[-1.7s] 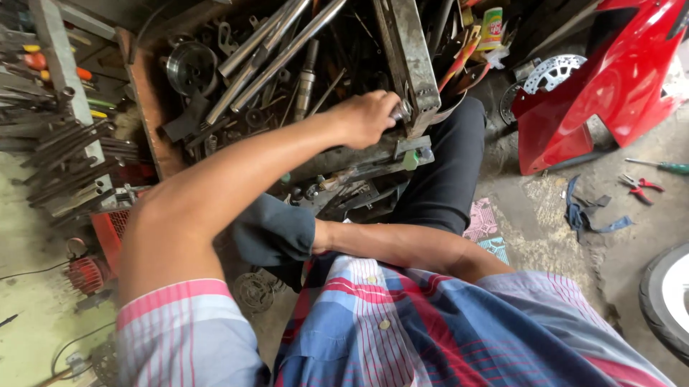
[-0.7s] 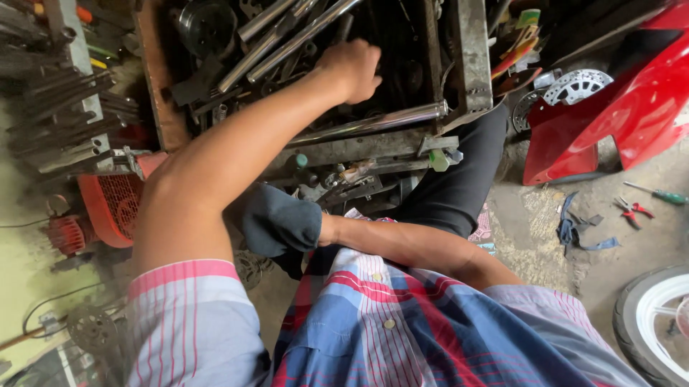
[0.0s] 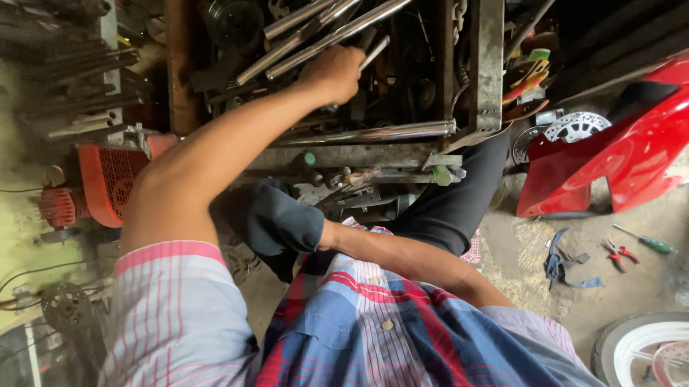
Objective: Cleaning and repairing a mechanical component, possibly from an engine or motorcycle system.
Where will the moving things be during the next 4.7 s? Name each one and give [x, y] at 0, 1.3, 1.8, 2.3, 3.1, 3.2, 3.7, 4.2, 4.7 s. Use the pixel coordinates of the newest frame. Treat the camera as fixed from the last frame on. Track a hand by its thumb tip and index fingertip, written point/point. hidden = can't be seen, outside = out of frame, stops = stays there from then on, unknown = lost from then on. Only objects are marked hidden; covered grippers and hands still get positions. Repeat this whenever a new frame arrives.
dark blue rag: [282, 223] [353, 245] [333, 238] [342, 235] [344, 206] [339, 204] [341, 207] [344, 231] [341, 225]
L-shaped steel hex key: [368, 59] [268, 242] [289, 235] [324, 234] [290, 215] [294, 213] [312, 237] stops
left hand: [353, 77]/[355, 73] [287, 250]/[282, 238] [305, 230]/[279, 226] [328, 234]/[322, 233] [294, 220]/[304, 226] [302, 219]/[314, 228] [334, 226]/[335, 237] [328, 236]/[328, 253] [324, 237]/[318, 255]
right hand: [280, 232]/[266, 214] [356, 260]/[352, 251] [335, 233]/[343, 230] [338, 220]/[343, 227] [347, 200]/[346, 205] [346, 200]/[346, 210] [343, 211]/[350, 208] [342, 216]/[341, 225] [341, 213]/[334, 222]

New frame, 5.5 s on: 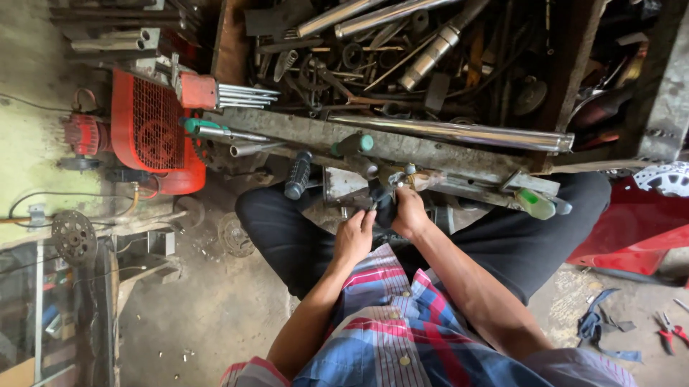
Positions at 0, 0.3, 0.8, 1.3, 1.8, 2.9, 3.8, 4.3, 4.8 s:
dark blue rag: [383, 204] [381, 201] [369, 200] [364, 204] [360, 222] [361, 219] [353, 205] [361, 216] [379, 216]
L-shaped steel hex key: [369, 213] [374, 221] [369, 221] [365, 223] [343, 219] hidden [349, 203] [343, 201] [342, 198]
left hand: [373, 212]/[370, 220] [369, 226]/[378, 231] [374, 230]/[372, 226] [368, 226]/[370, 223] [338, 208]/[340, 214] [348, 214]/[351, 225] [343, 204]/[350, 211] [328, 201]/[337, 213] [346, 203]/[349, 215]
right hand: [391, 187]/[383, 189] [391, 182]/[383, 184] [378, 189]/[373, 198] [371, 192]/[365, 200] [360, 224]/[360, 213] [361, 216]/[357, 222] [354, 213]/[361, 211] [366, 215]/[368, 210] [380, 204]/[375, 201]

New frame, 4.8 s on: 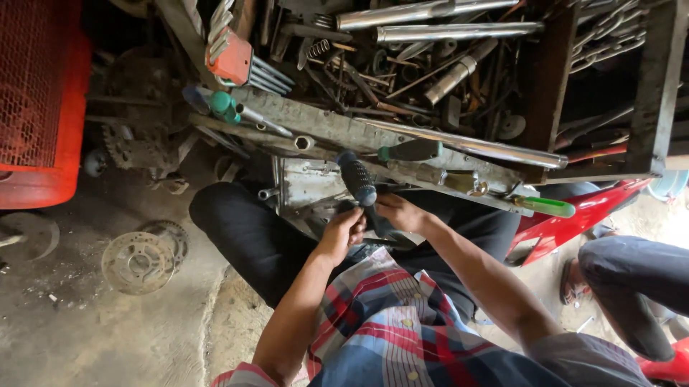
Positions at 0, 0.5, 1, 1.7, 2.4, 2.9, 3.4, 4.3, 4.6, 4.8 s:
dark blue rag: [378, 223] [369, 219] [366, 225] [365, 225] [373, 218] [364, 216] [373, 220] [366, 221] [367, 226] [365, 226]
L-shaped steel hex key: [356, 204] [353, 202] hidden hidden [352, 196] [348, 200] [359, 195] [343, 192] [344, 201] [350, 199]
left hand: [357, 210]/[359, 222] [342, 200]/[350, 211] [350, 209]/[356, 217] [351, 210]/[356, 220] [338, 197]/[343, 212] [339, 198]/[345, 212] [349, 199]/[359, 195] [352, 196]/[354, 195] [351, 200]/[348, 203] [353, 202]/[355, 197]
right hand: [379, 211]/[373, 208] [375, 211]/[374, 202] [374, 211]/[366, 205] [365, 209]/[362, 202] [376, 208]/[375, 208] [379, 212]/[368, 202] [378, 207]/[370, 208] [369, 212]/[369, 217] [370, 217]/[373, 221] [371, 216]/[373, 222]

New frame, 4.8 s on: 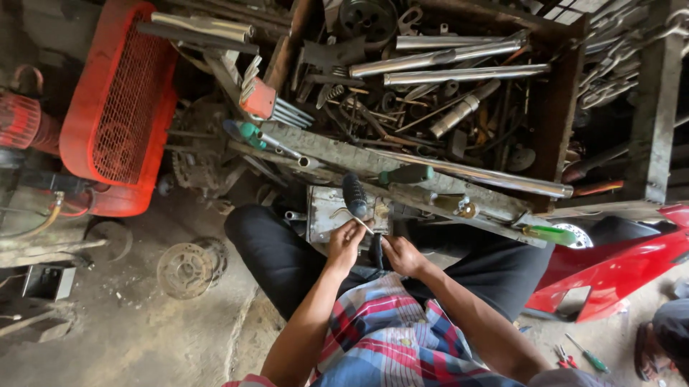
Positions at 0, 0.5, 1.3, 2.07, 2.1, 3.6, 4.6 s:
dark blue rag: [376, 250] [377, 249] [380, 249] [391, 245] [394, 244] [380, 239] [405, 223]
L-shaped steel hex key: [362, 224] [357, 218] [355, 217] [327, 221] [331, 221] [375, 248] [377, 231]
left hand: [365, 226]/[367, 222] [367, 225]/[367, 224] [366, 224]/[368, 227] [333, 215]/[331, 219] [334, 215]/[331, 219] [376, 253]/[376, 251] [379, 241]/[364, 243]
right hand: [381, 241]/[384, 248] [381, 240]/[384, 247] [384, 240]/[385, 246] [399, 247]/[405, 250] [403, 244]/[407, 249] [386, 246]/[382, 238] [408, 229]/[412, 228]

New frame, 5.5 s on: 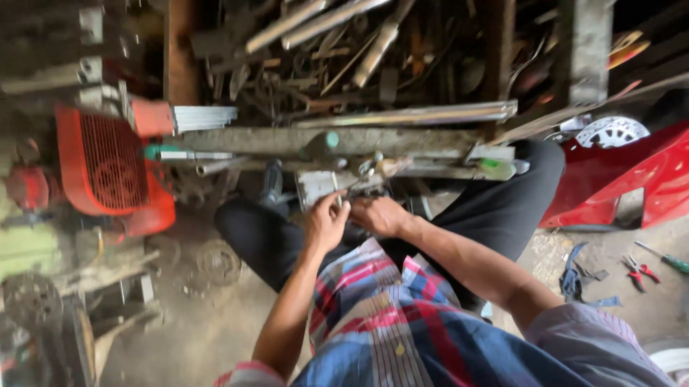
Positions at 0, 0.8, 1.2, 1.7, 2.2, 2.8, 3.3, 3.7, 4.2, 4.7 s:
dark blue rag: [357, 202] [352, 217] [352, 210] [359, 212] [362, 212] [363, 205] [361, 193] [361, 196] stops
L-shaped steel hex key: [339, 201] [339, 216] [336, 209] [339, 203] [342, 201] [341, 196] [344, 196] [344, 193] [352, 202] [346, 202]
left hand: [347, 207]/[345, 195] [331, 218]/[332, 208] [331, 214]/[331, 207] [332, 210]/[332, 203] [334, 209]/[335, 202] [335, 203]/[334, 197] [343, 203]/[342, 200] [341, 199]/[344, 198] [355, 207]/[352, 212] [344, 202]/[345, 202]
right hand: [352, 224]/[351, 214] [356, 223]/[363, 215] [354, 215]/[351, 207] [353, 213]/[351, 204] [354, 210]/[355, 205] [357, 197]/[357, 197] [361, 201]/[365, 192] [368, 191]/[369, 201] [357, 203]/[362, 198] [356, 205]/[355, 191]

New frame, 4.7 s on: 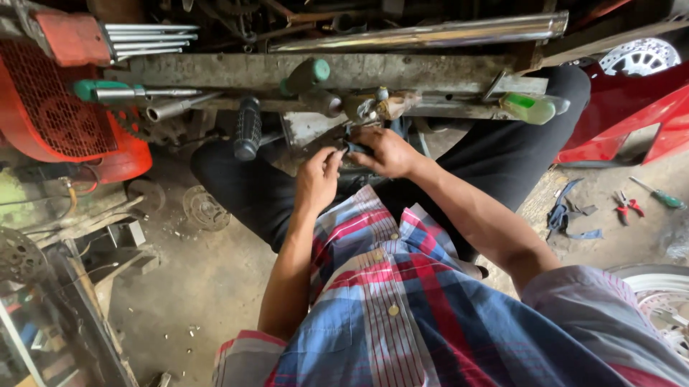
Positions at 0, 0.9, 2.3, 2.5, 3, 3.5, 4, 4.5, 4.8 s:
dark blue rag: [355, 148] [344, 155] [357, 142] [358, 143] [357, 160] [358, 173] [357, 169] [356, 157] [356, 154]
L-shaped steel hex key: [342, 153] [336, 144] [319, 135] [317, 134] [317, 136] [320, 138] [326, 139] [318, 140] [309, 147]
left hand: [340, 153]/[341, 153] [336, 156]/[338, 175] [289, 138]/[298, 148] [278, 140]/[295, 147] [330, 144]/[332, 135] [324, 142]/[332, 139] [327, 143]/[334, 141] [324, 143]/[328, 140] [330, 144]/[327, 141]
right hand: [354, 157]/[352, 139] [346, 165]/[350, 153] [354, 149]/[363, 145] [355, 148]/[362, 145] [354, 154]/[358, 159] [353, 171]/[357, 169] [350, 169]/[349, 163] [352, 148]/[352, 148] [357, 137]/[353, 137]

